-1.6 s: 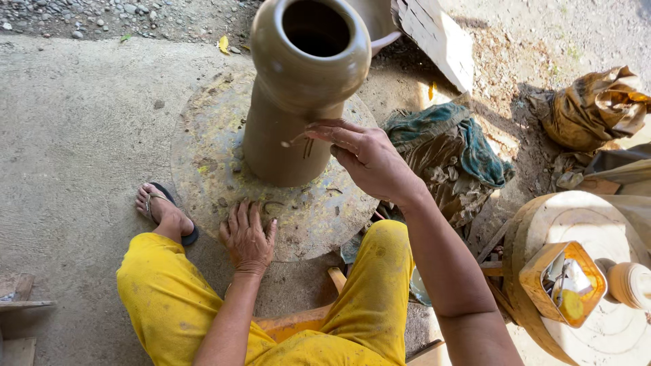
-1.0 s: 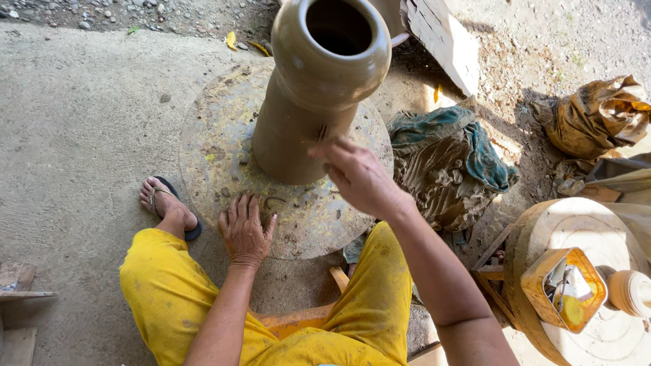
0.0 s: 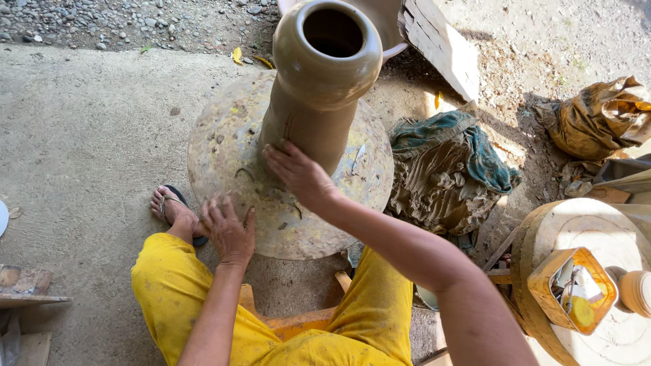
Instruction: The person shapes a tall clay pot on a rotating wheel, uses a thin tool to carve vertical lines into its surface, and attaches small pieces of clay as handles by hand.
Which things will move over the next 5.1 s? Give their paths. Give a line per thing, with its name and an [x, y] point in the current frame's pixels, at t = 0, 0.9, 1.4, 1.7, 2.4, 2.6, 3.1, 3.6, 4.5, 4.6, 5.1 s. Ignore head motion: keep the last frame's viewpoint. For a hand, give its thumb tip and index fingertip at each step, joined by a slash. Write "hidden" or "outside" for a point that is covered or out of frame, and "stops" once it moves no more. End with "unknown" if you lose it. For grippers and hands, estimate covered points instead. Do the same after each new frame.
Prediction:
tall clay pot: [317, 91] [316, 103] [323, 94] [325, 104] [325, 104] [325, 104] [325, 104] [325, 104] [324, 103] [323, 102] [323, 111]
round paint-stained pottery wheel: [291, 163] [290, 156] [299, 160] [295, 165] [296, 171] [296, 169] [297, 168] [299, 171] [300, 169] [299, 167] [302, 172]
left hand: [254, 208]/[226, 194] [217, 229]/[198, 227] [222, 228]/[201, 231] [214, 220]/[199, 222] [218, 213]/[204, 215] [220, 212]/[201, 214] [228, 219]/[196, 221] [242, 230]/[202, 229] [267, 195]/[256, 172] [275, 210]/[260, 189] [329, 255]/[324, 234]
right hand: [289, 178]/[267, 151] [437, 271]/[436, 271] [418, 281]/[418, 279] [445, 215]/[448, 221] [370, 135]/[354, 130] [348, 162]/[354, 131] [339, 180]/[344, 161] [320, 229]/[317, 218] [353, 199]/[351, 195] [345, 240]/[345, 235] [312, 273]/[303, 277]

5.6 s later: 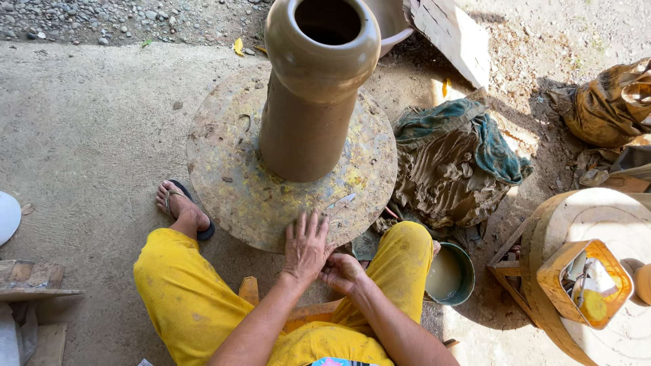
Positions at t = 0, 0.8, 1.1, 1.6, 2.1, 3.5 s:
handful of clay scraps: hidden [337, 273] [321, 275] [316, 275] [333, 271] [316, 277]
left hand: [333, 241]/[322, 215] [253, 146]/[243, 121] [294, 203]/[273, 180] [304, 232]/[279, 205] [346, 256]/[334, 235] [252, 167]/[240, 143]
right hand: [327, 254]/[320, 253] [339, 256]/[331, 258] [323, 258]/[315, 263] [319, 257]/[310, 261] [331, 255]/[326, 256] [316, 263]/[310, 266]

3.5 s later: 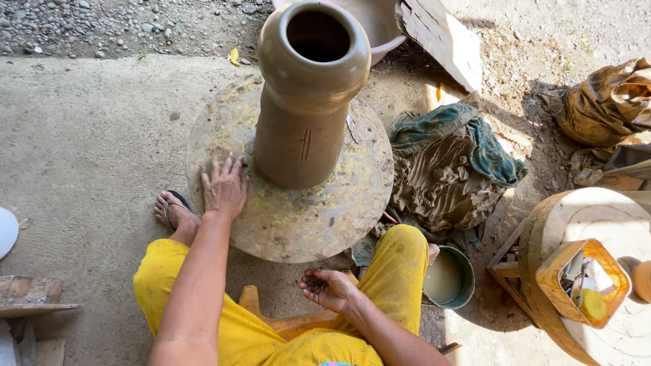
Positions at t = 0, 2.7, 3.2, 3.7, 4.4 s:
tall clay pot: [307, 97] [262, 145] stops
round paint-stained pottery wheel: [290, 166] [346, 150] stops
right hand: [316, 270]/[310, 273] [458, 283]/[456, 280] [365, 200]/[365, 192] [418, 258]/[418, 257] [413, 266]/[419, 257]

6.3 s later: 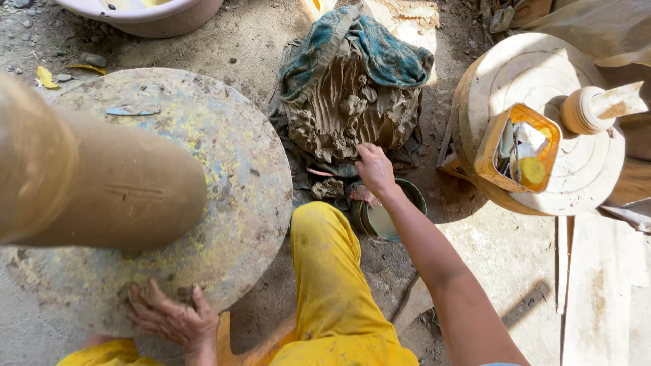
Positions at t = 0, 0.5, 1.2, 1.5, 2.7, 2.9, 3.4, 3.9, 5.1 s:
tall clay pot: [76, 183] [52, 183] [52, 183] [52, 183] [60, 134] [55, 140] [39, 146] [0, 180] outside
round paint-stained pottery wheel: [151, 201] [144, 157] [135, 163] [113, 192] [113, 272] [116, 279] [118, 271] [107, 281] [91, 307]
small piece of clay for a handle: hidden hidden hidden [372, 113] [201, 342] [209, 336] [219, 340] [213, 341] outside
left hand: [192, 286]/[148, 282] [197, 288]/[157, 285] [199, 286]/[159, 282] [201, 282]/[156, 279] [215, 333]/[198, 316] [221, 329]/[210, 315] [212, 326]/[214, 315] [197, 328]/[217, 319] outside/[195, 321]
right hand: [361, 163]/[360, 146] [355, 118]/[355, 104] [360, 120]/[362, 122] [368, 109]/[367, 108] [279, 239]/[257, 238] [279, 241]/[257, 236] [284, 231]/[258, 232] [288, 231]/[267, 235] [283, 229]/[262, 223]

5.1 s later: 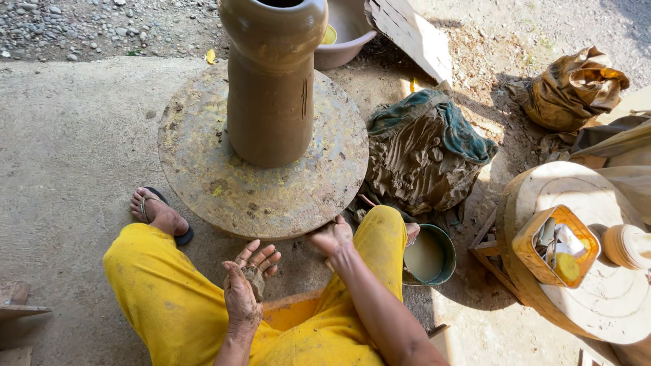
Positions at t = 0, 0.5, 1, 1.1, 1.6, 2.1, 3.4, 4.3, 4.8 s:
small piece of clay for a handle: [253, 282] [297, 268] [312, 249] [286, 247] [289, 247] [307, 252] [311, 256] [309, 240] [298, 242]
left hand: [224, 261]/[256, 242] [270, 255]/[290, 218] [293, 252]/[281, 192] [273, 224]/[263, 175] [234, 220]/[270, 188] [288, 243]/[294, 229] [307, 272]/[302, 242] [298, 249]/[295, 229] unknown
right hand: [336, 213]/[320, 205] [346, 213]/[315, 200] [331, 210]/[301, 182] [322, 234]/[293, 199] [310, 221]/[304, 199] [309, 242]/[303, 231] [325, 248]/[319, 241] [328, 250]/[329, 234] [332, 232]/[331, 220]

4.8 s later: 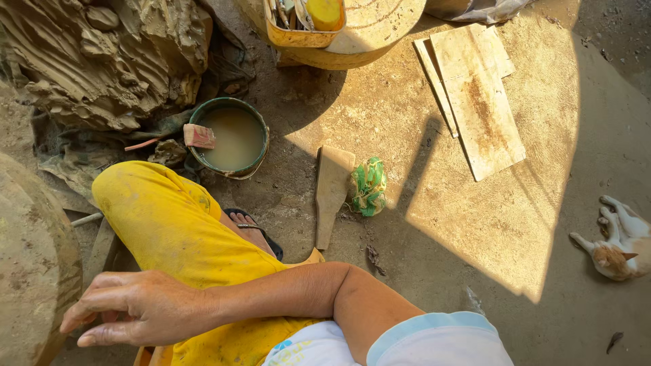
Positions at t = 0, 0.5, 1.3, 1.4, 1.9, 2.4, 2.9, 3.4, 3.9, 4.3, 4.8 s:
right hand: [87, 348]/[74, 332] outside outside outside outside outside outside outside outside outside outside

